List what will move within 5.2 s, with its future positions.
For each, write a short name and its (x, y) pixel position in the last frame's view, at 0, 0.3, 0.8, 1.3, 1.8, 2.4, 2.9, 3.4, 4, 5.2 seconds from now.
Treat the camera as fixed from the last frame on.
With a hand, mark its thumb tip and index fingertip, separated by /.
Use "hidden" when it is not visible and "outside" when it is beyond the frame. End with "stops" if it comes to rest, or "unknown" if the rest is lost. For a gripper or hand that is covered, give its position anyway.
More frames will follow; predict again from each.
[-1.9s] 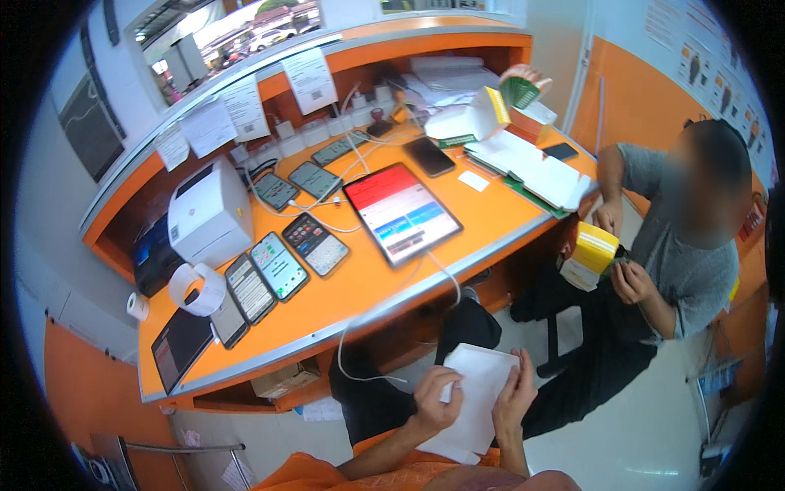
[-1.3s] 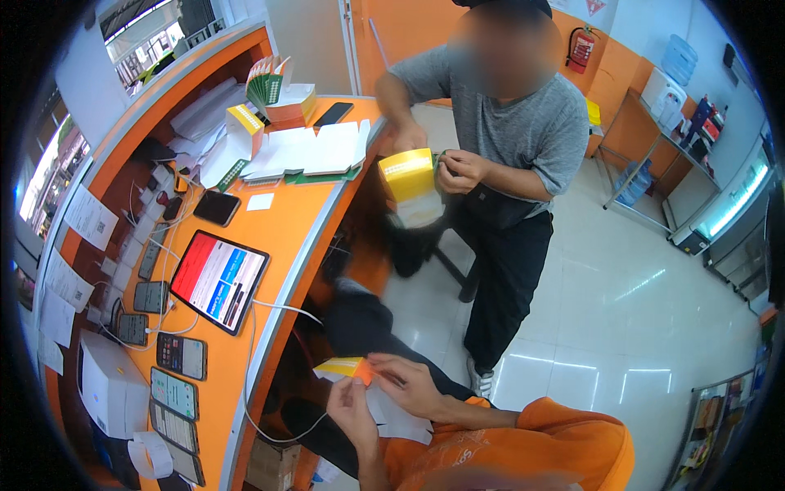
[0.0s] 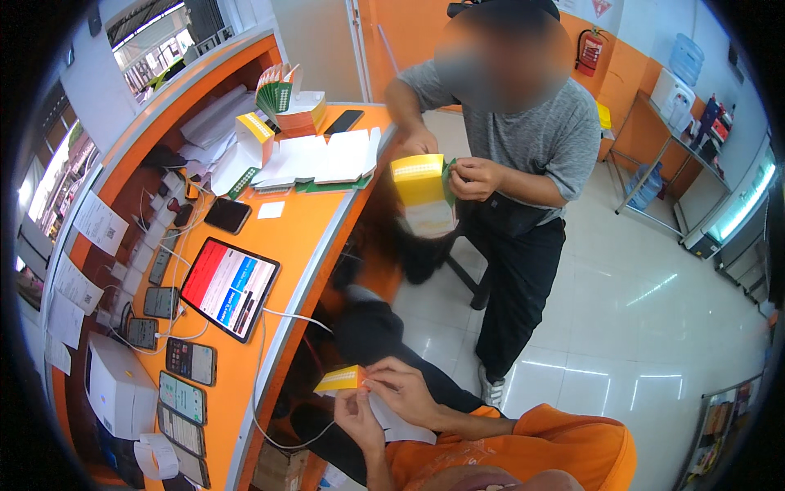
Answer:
white cardboard food box with orange, yellow and green flaps: (378, 405) (378, 404) (374, 396) (379, 397) (383, 387) (365, 382) (404, 364) (402, 340) (398, 348) (381, 378)
left hand: (363, 389)/(363, 388) (368, 388)/(366, 389) (368, 390)/(364, 384) (375, 384)/(373, 381) (386, 377)/(383, 370) (416, 382)/(413, 370) (447, 422)/(456, 416) (442, 418)/(438, 403) (455, 410)/(449, 406) (445, 412)/(445, 408)
right hand: (372, 383)/(368, 375) (375, 384)/(371, 375) (376, 387)/(373, 377) (386, 386)/(385, 377) (393, 382)/(394, 375) (408, 374)/(411, 346) (466, 360)/(461, 354) (453, 381)/(456, 381) (461, 394)/(461, 392) (453, 401)/(452, 400)

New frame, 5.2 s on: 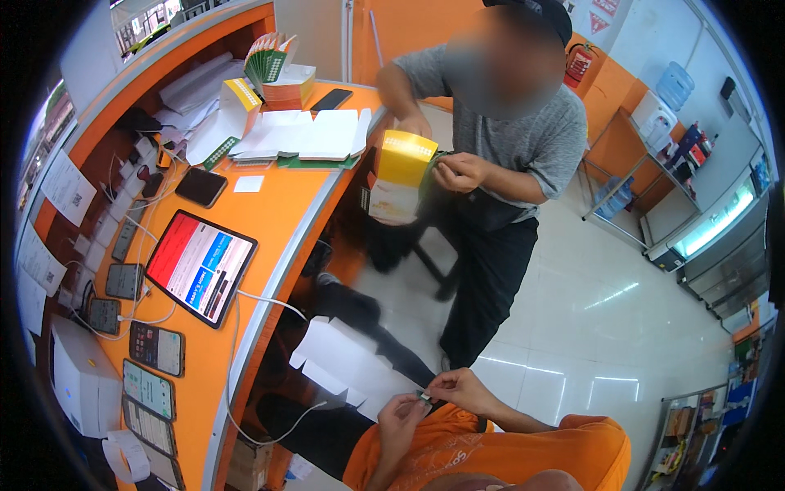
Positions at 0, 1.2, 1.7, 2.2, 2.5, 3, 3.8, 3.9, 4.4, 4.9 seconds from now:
white cardboard food box with orange, yellow and green flaps: (355, 368) (349, 373) (370, 373) (379, 384) (377, 377) (367, 343) (393, 361) (397, 364) (387, 356) (408, 339)
left hand: (421, 403)/(421, 399) (426, 399)/(421, 394) (365, 410)/(350, 397) (375, 406)/(354, 401) (378, 404)/(371, 405) (362, 371)/(361, 372) (362, 373)/(356, 367) (365, 378)/(358, 370) (351, 370)/(344, 361) (348, 392)/(347, 386)
right hand: (430, 392)/(427, 391) (426, 396)/(425, 389) (409, 370)/(401, 353) (413, 380)/(406, 366) (414, 383)/(412, 374) (398, 348)/(398, 346) (411, 342)/(408, 343) (414, 344)/(412, 346) (404, 340)/(402, 334) (407, 334)/(402, 321)

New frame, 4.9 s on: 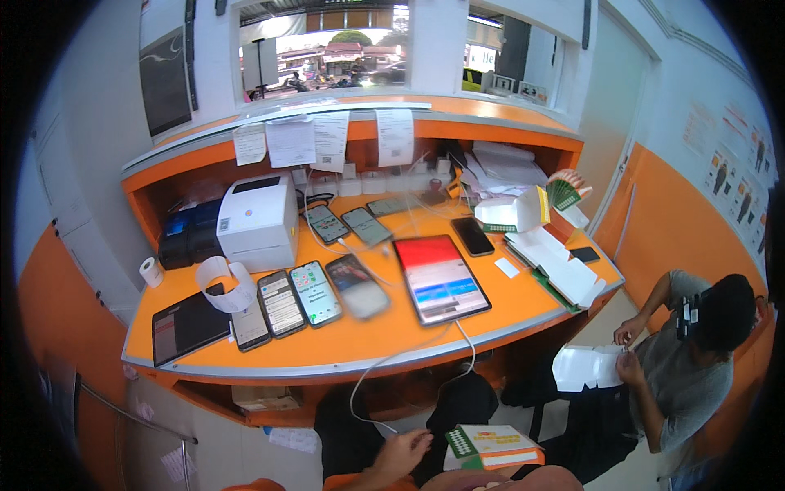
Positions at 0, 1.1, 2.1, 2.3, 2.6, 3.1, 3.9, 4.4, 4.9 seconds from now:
white cardboard food box with orange, yellow and green flaps: (493, 448) (425, 416) (420, 415) (421, 415) (423, 414) (423, 417) (431, 424) (447, 425) (443, 470)
left hand: (429, 438)/(430, 436) (447, 428)/(445, 419) (441, 430)/(442, 422) (441, 431)/(443, 425) (448, 432)/(448, 427) (443, 437)/(444, 431) (449, 430)/(448, 422) (459, 424)/(463, 415) (473, 475)/(470, 466)
right hand: (497, 444)/(503, 434) (470, 435)/(480, 420) (476, 427)/(476, 424) (476, 427)/(477, 424) (473, 427)/(475, 426) (468, 429)/(471, 425) (468, 441)/(474, 439) (475, 461)/(486, 442) (480, 465)/(483, 457)

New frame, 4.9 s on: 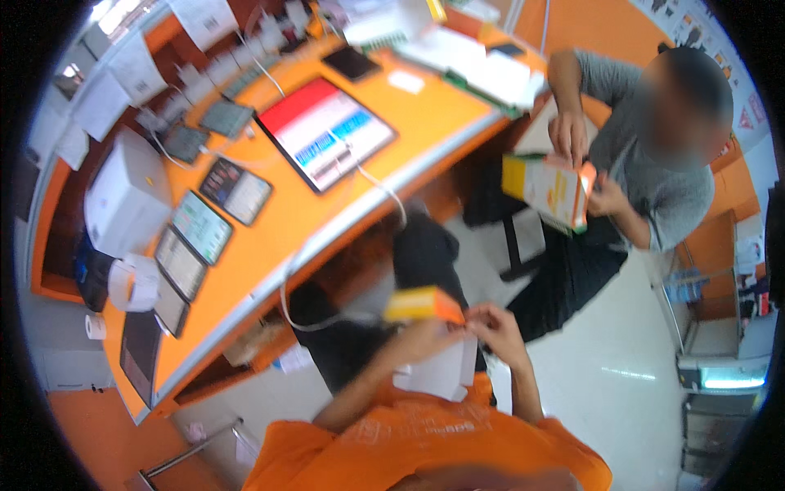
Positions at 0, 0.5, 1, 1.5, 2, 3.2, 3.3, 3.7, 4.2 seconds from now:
white cardboard food box with orange, yellow and green flaps: (433, 344) (436, 337) (440, 331) (432, 336) (412, 323) (416, 324) (415, 325) (425, 319) (444, 352)
left hand: (466, 339)/(459, 327) (464, 334)/(460, 318) (463, 323)/(459, 303) (455, 318)/(453, 307) (444, 314)/(440, 305) (445, 311)/(444, 305) (445, 311)/(443, 305) (448, 321)/(454, 307) (426, 305)/(436, 287)
right hand: (469, 326)/(468, 313) (464, 329)/(465, 317) (466, 309)/(466, 311) (461, 309)/(461, 308) (451, 310)/(452, 307) (451, 309)/(455, 307) (450, 313)/(454, 310) (451, 314)/(460, 300) (457, 313)/(451, 307)

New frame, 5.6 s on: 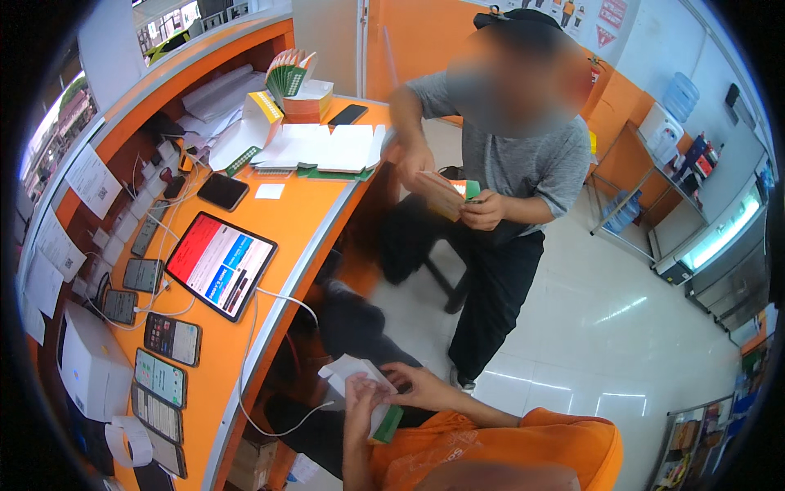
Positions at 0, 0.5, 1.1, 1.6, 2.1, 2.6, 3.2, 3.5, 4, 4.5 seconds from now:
white cardboard food box with orange, yellow and green flaps: (365, 393) (384, 374) (391, 376) (383, 399) (383, 391) (379, 393) (387, 396) (390, 401) (392, 404) (400, 396)
left hand: (373, 384)/(367, 375) (331, 383)/(331, 377) (369, 396)/(355, 364) (360, 379)/(369, 387) (359, 380)/(357, 370) (348, 381)/(329, 364) (348, 383)/(348, 373) (351, 381)/(346, 368) (353, 387)/(359, 374) (357, 385)/(354, 367)
right hand: (388, 388)/(384, 373) (416, 354)/(413, 346) (414, 364)/(415, 354) (397, 379)/(401, 374) (396, 370)/(401, 354) (391, 372)/(390, 345) (400, 363)/(396, 349) (394, 361)/(391, 346) (396, 367)/(387, 355) (403, 363)/(393, 333)

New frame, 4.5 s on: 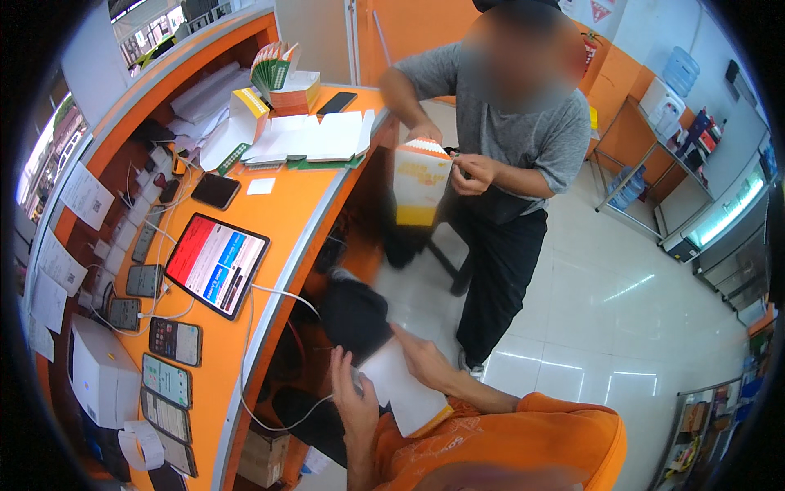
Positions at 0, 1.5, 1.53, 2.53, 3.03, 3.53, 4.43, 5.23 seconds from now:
white cardboard food box with orange, yellow and green flaps: (402, 385) (349, 376) (349, 376) (347, 367) (333, 399) (337, 389) (346, 364) (349, 364)
left hand: (358, 376)/(355, 358) (359, 359)/(352, 352) (359, 359)/(352, 352) (357, 353)/(355, 357) (342, 388)/(337, 395) (341, 375)/(337, 382) (362, 354)/(360, 353) (359, 355)/(357, 350)
right hand: (405, 351)/(393, 321) (364, 354)/(358, 346) (363, 353)/(357, 347) (369, 363)/(361, 344) unknown

